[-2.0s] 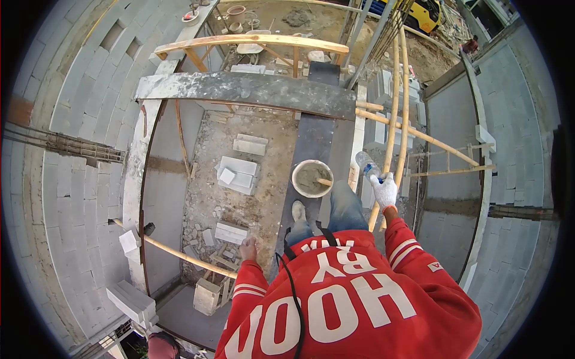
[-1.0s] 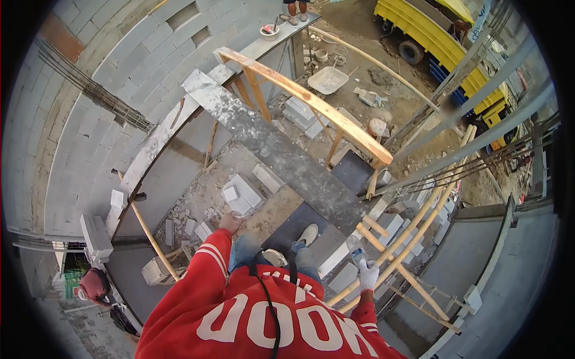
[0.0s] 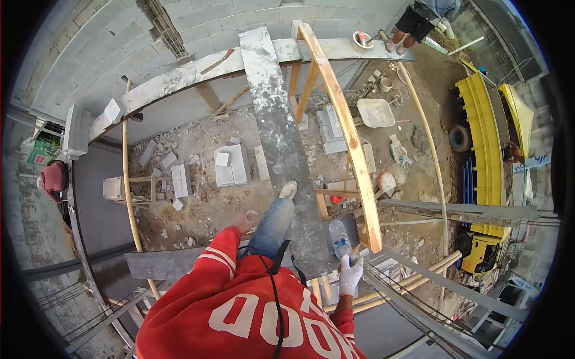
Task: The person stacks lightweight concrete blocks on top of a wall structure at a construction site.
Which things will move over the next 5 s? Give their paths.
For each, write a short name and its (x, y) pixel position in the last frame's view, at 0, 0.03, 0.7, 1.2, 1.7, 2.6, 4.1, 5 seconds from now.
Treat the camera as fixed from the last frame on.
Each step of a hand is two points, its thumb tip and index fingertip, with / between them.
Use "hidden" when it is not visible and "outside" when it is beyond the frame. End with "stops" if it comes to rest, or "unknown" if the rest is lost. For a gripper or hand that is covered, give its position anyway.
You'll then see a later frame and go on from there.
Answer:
clear plastic water bottle with blue label: (341, 241) (343, 238) (375, 201) (338, 74) (287, 23) outside (122, 46) (82, 74)
left hand: (257, 220)/(255, 216) (260, 216)/(258, 212) (250, 147)/(248, 149) (242, 129)/(239, 136) (242, 109)/(244, 113) (214, 48)/(215, 55) (121, 87)/(122, 90) (85, 108)/(86, 111)
right hand: (347, 257)/(350, 260) (351, 253)/(354, 256) (360, 188)/(366, 195) (343, 70)/(347, 75) (294, 21)/(299, 23) outside (122, 42)/(126, 39) (83, 69)/(86, 66)

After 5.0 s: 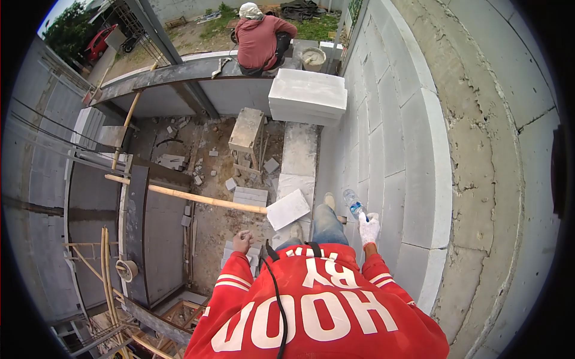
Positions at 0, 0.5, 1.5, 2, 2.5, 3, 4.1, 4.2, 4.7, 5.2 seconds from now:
clear plastic water bottle with blue label: (354, 205) (352, 184) (337, 104) (285, 71) (256, 87) (259, 96) (269, 91) (266, 93) (260, 101) (260, 100)
left hand: (250, 234)/(249, 231) (251, 213)/(250, 214) (285, 166)/(284, 169) (275, 142)/(274, 146) (265, 162)/(264, 165) (245, 190)/(239, 196) (240, 207)/(238, 214) stops
right hand: (361, 213)/(367, 217) (349, 183)/(357, 186) (336, 102)/(344, 101) (294, 69)/(298, 67) (264, 83)/(265, 78) (265, 90)/(265, 88) (271, 84)/(271, 82) (270, 87)/(269, 80) (262, 93)/(263, 87) (263, 93)/(264, 89)

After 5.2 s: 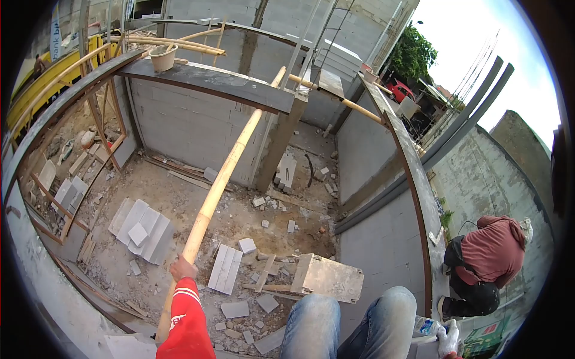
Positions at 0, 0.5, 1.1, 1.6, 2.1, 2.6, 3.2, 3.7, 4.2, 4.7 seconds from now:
clear plastic water bottle with blue label: (422, 327) (410, 327) (405, 333) (404, 333) (402, 333) (401, 333) (402, 332) (401, 333) (406, 326) (425, 306)
left hand: (191, 267)/(179, 256) (197, 270)/(172, 246) (396, 270)/(389, 239) unknown
right hand: (442, 329)/(446, 328) (426, 326)/(433, 323) (418, 330)/(424, 325) (416, 330)/(424, 322) (417, 333)/(425, 326) (416, 333)/(421, 326) (416, 332)/(421, 326) (416, 332)/(421, 327) (422, 329)/(428, 323) (437, 318)/(443, 315)

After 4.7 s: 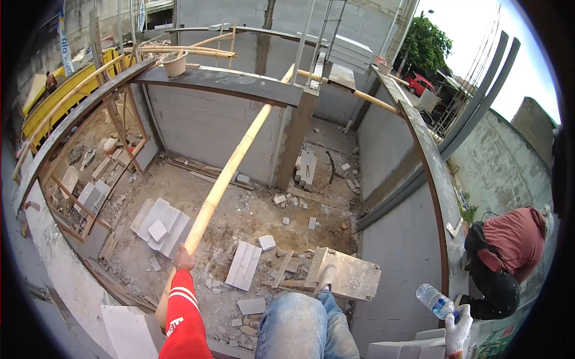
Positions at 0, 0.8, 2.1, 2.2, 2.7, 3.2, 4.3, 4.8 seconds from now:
clear plastic water bottle with blue label: (437, 302) (428, 317) (433, 307) (435, 303) (387, 237) (276, 162) (249, 165) (240, 192)
left hand: (199, 256)/(180, 243) (199, 240)/(187, 234) (191, 237)/(185, 232) (184, 238)/(179, 232) (174, 237)/(167, 235) (195, 237)/(184, 234) (196, 234)/(186, 229) (182, 239)/(176, 240)
right hand: (449, 317)/(456, 313) (446, 325)/(451, 325) (435, 306)/(440, 307) (429, 304)/(434, 306) (400, 238)/(402, 239) (283, 156)/(284, 150) (253, 138)/(248, 134) (236, 168)/(235, 161)

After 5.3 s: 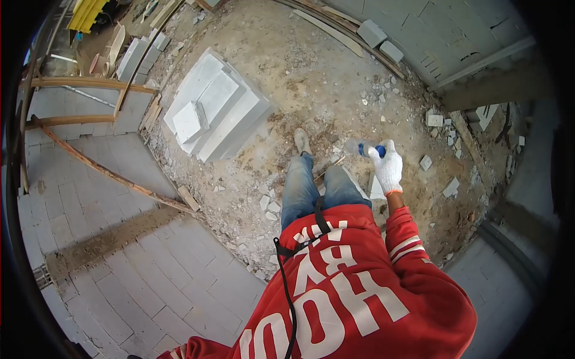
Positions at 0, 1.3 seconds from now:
clear plastic water bottle with blue label: (363, 150) outside
right hand: (370, 148)/(383, 146) outside

